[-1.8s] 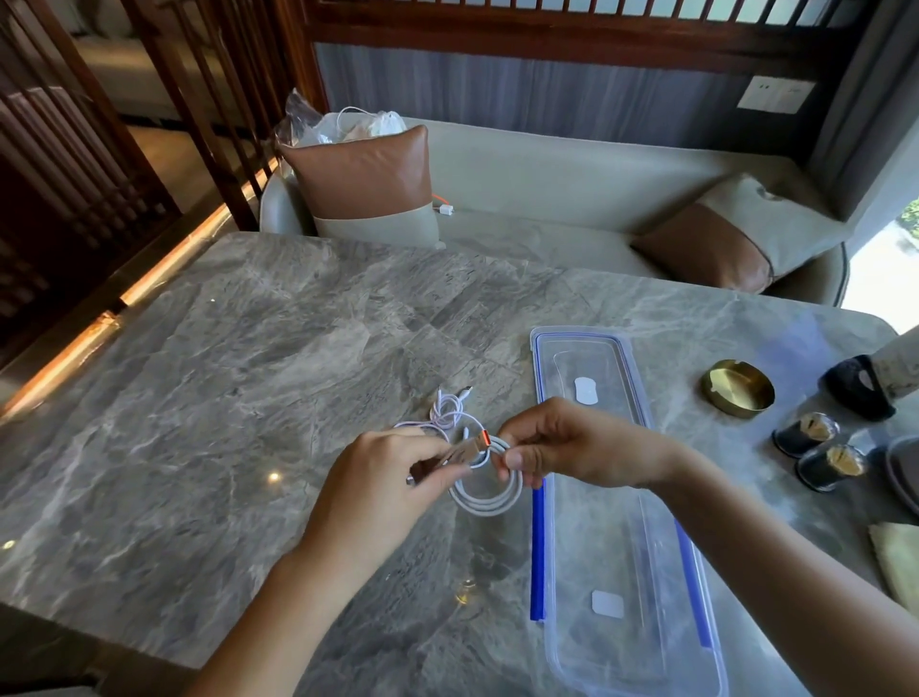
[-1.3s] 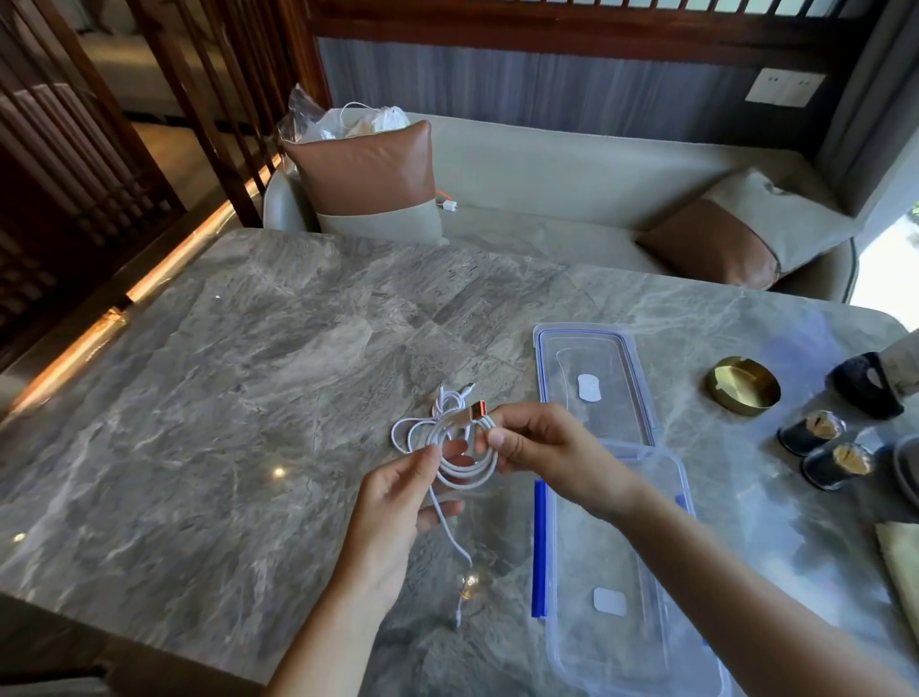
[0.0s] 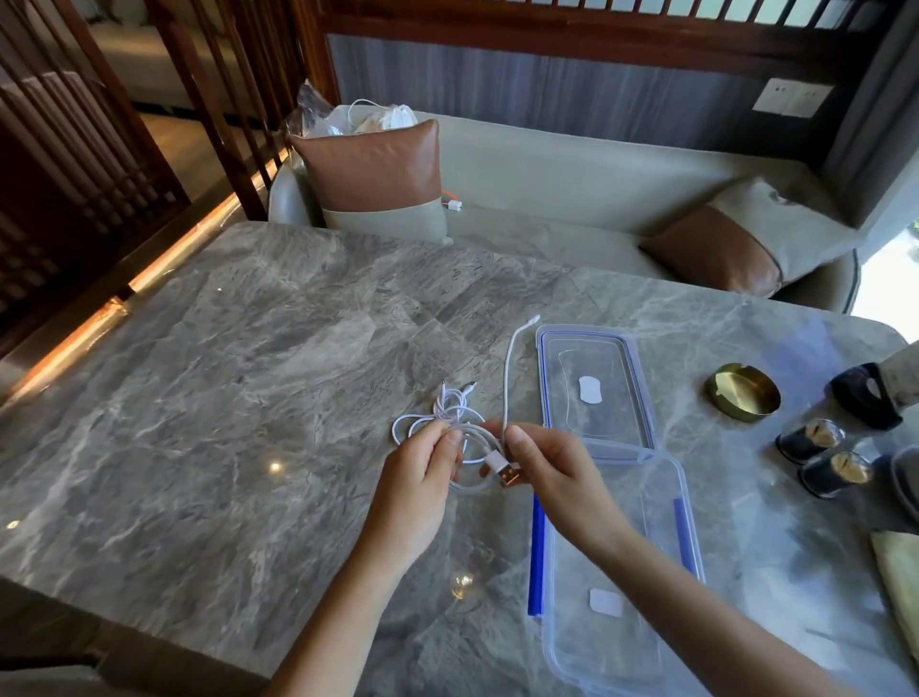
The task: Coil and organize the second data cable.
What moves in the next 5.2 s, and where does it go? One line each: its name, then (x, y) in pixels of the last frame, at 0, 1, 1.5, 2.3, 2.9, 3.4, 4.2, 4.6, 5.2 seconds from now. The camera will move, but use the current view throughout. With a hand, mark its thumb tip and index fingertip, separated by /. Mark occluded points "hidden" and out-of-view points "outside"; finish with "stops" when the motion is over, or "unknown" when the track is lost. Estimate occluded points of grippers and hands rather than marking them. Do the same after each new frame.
white cable with orange-tipped USB plug: (474, 454) (481, 527) (492, 437) (469, 449) (479, 437) (471, 436) (454, 442) (437, 483) (436, 503)
left hand: (455, 428)/(463, 465) (504, 476)/(500, 450) (463, 486)/(473, 498) (459, 460)/(448, 430) (453, 496)/(468, 489) (460, 443)/(477, 436) (439, 449)/(450, 452) (423, 483)/(432, 480) (422, 506)/(421, 498)
right hand: (499, 428)/(466, 435) (487, 501)/(506, 514) (499, 431)/(512, 452) (482, 455)/(498, 486) (500, 430)/(514, 463) (477, 437)/(475, 451) (503, 413)/(498, 410) (463, 446)/(450, 463) (452, 481)/(447, 493)

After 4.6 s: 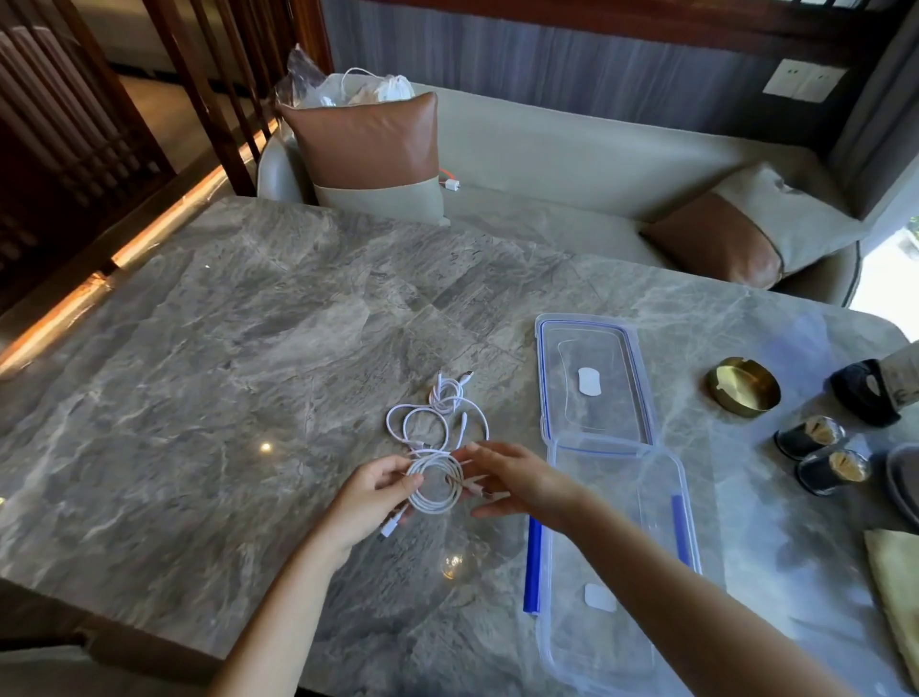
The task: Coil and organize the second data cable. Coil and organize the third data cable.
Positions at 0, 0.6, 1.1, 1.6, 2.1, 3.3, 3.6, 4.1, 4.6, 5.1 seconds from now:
white cable with orange-tipped USB plug: (434, 481) (431, 497) (433, 506) stops
thick white USB cable: (431, 425) (431, 425) (431, 425) (423, 412) (445, 385) (383, 371) (449, 412) (382, 401) (434, 437) (436, 443)
left hand: (418, 479)/(428, 476) (416, 499)/(415, 492) (421, 501)/(413, 494) (403, 469)/(388, 473) (435, 411)/(447, 416) (363, 374)/(395, 379) (423, 389)/(435, 428) (359, 389)/(378, 409) (408, 408)/(414, 447) (413, 408)/(440, 427)
right hand: (461, 442)/(447, 459) (447, 475)/(443, 487) (474, 442)/(460, 443) (453, 442)/(448, 443) (466, 362)/(457, 360) (428, 469)/(434, 464) (457, 421)/(413, 445) (467, 498)/(465, 493) (476, 438)/(443, 433) (496, 430)/(461, 459)

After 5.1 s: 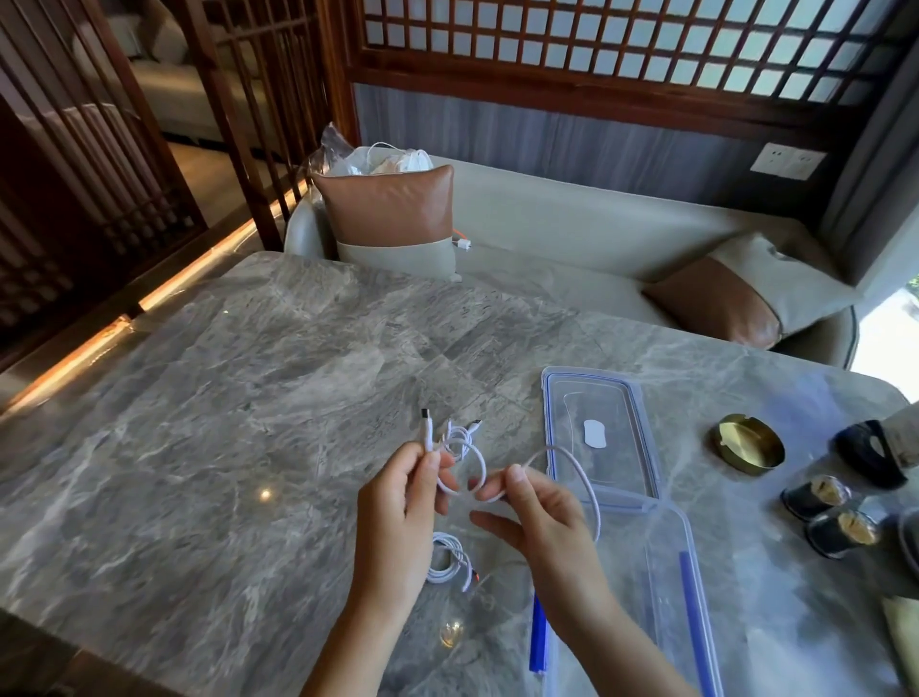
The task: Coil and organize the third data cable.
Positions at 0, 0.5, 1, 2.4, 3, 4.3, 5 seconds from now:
thick white USB cable: (459, 471) (475, 482) (484, 513) (496, 432) (454, 432) (485, 512) (492, 455)
left hand: (428, 450)/(453, 469) (458, 456)/(462, 475) (485, 487)/(448, 517) (466, 456)/(477, 440) (429, 430)/(458, 435) (477, 499)/(453, 393) (483, 462)/(497, 459)
right hand: (505, 472)/(473, 499) (508, 482)/(491, 494) (501, 509)/(506, 518) (520, 427)/(526, 417) (494, 454)/(481, 487) (499, 496)/(508, 517) (519, 452)/(501, 432)

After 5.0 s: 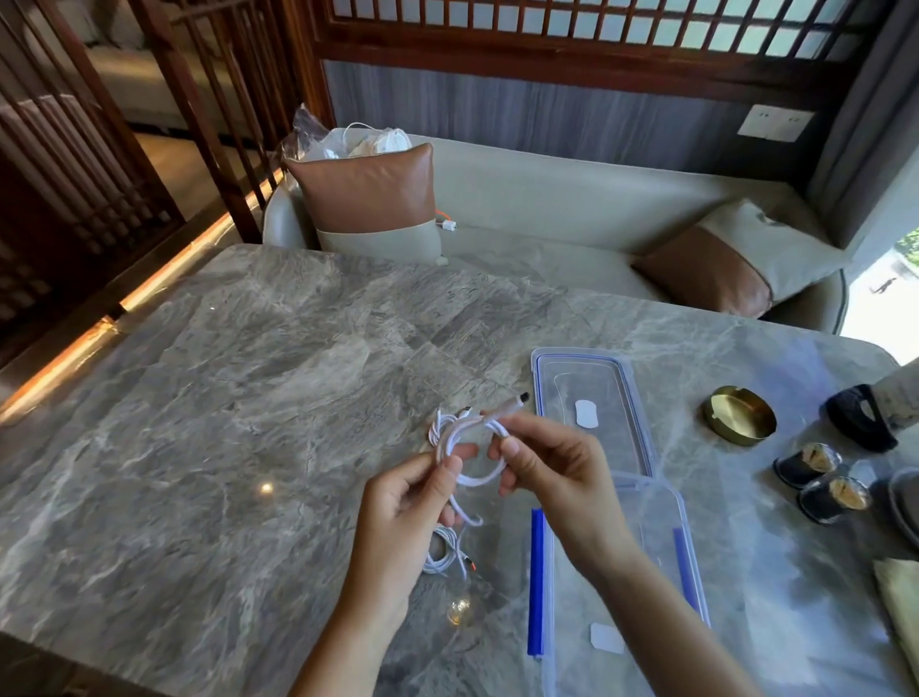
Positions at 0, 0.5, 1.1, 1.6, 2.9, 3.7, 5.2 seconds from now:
thick white USB cable: (474, 450) (451, 421) (471, 456) (475, 487) (462, 453) (449, 443) (441, 488)
left hand: (465, 458)/(480, 453) (436, 431)/(460, 443) (454, 460)/(473, 470) (461, 484)/(449, 384) (450, 460)/(466, 441) (433, 443)/(456, 448) (412, 438)/(421, 412)
right hand: (502, 445)/(483, 425) (516, 440)/(451, 476) (507, 425)/(479, 435) (488, 472)/(464, 464) (484, 437)/(467, 443) (464, 457)/(440, 452) (476, 504)/(482, 462)

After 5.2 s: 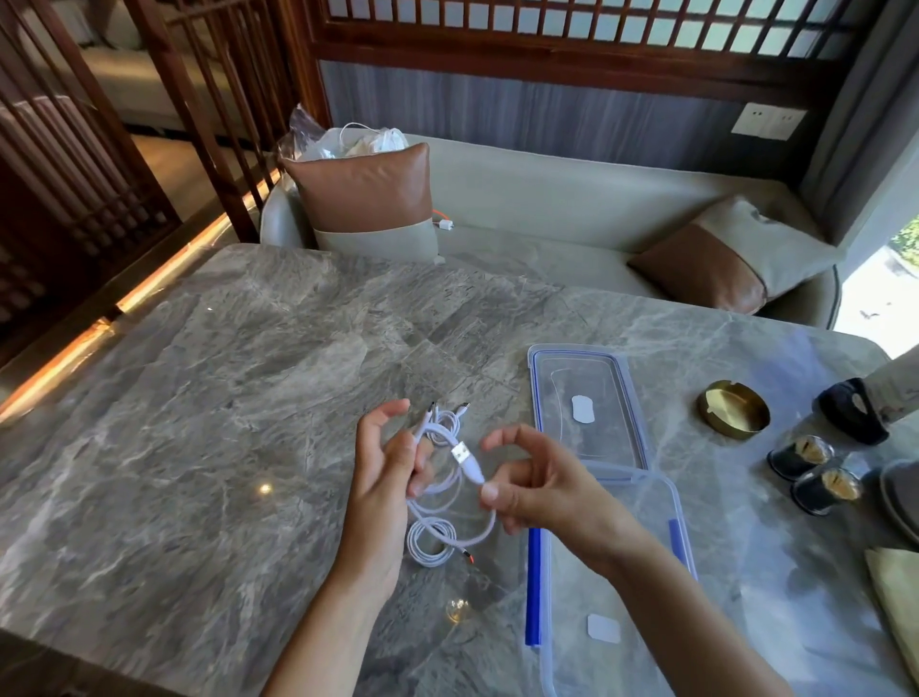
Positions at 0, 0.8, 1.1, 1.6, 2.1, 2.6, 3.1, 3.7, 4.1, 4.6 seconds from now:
thick white USB cable: (439, 479) (447, 471) (451, 460) (446, 465) (456, 468) (463, 483) (460, 485) (454, 483) (475, 488) (404, 482)
left hand: (410, 430)/(419, 404) (426, 453)/(438, 430) (423, 449)/(428, 426) (437, 445)/(451, 427) (468, 467)/(467, 439) (503, 477)/(495, 452) (418, 408)/(424, 402) (449, 448)/(456, 434) (471, 474)/(476, 460) (402, 463)/(403, 455)
right hand: (473, 494)/(480, 453) (506, 437)/(506, 417) (551, 397)/(542, 391) (473, 468)/(456, 421) (469, 473)/(466, 461) (475, 472)/(462, 478) (469, 465)/(462, 466) (448, 464)/(445, 450) (498, 431)/(514, 425) (456, 461)/(448, 462)

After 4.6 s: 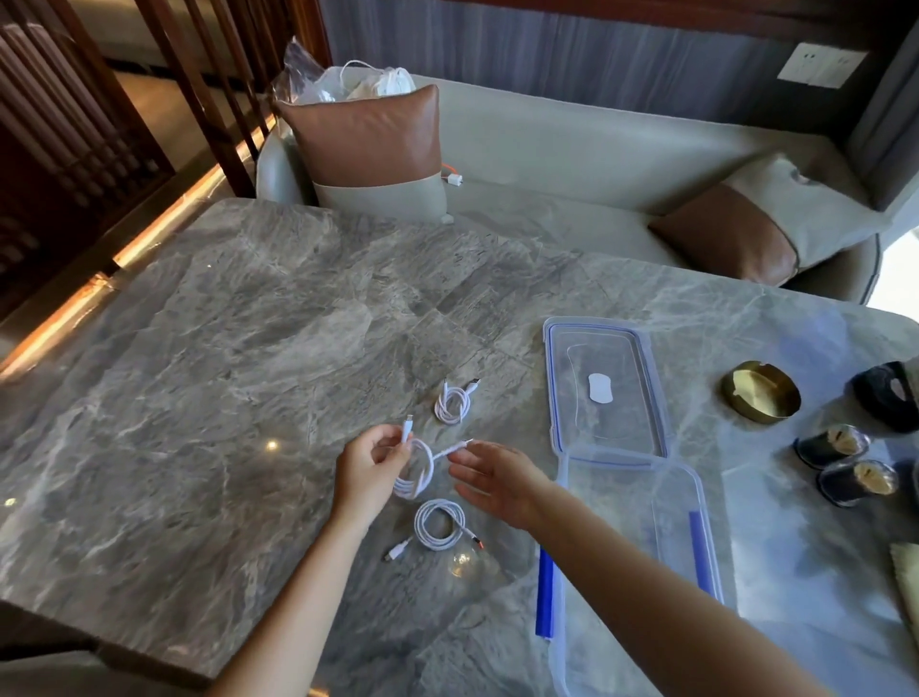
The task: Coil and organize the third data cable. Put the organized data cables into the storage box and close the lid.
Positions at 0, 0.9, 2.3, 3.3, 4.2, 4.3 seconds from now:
white cable with orange-tipped USB plug: (439, 523) (439, 523) (622, 513) (593, 521) stops
thick white USB cable: (411, 467) (394, 449) (401, 448) (401, 448) (414, 449) (444, 445)
small coiled white cable: (454, 402) (454, 402) (671, 525) stops
left hand: (408, 447)/(410, 439) (390, 433)/(380, 416) (640, 491)/(637, 482) (558, 460)/(564, 450) (399, 456)/(398, 442) (425, 449)/(426, 436)
right hand: (465, 446)/(457, 447) (470, 440)/(467, 437) (682, 517)/(676, 508) (627, 447)/(625, 451) (432, 439)/(438, 442) (463, 435)/(468, 436)

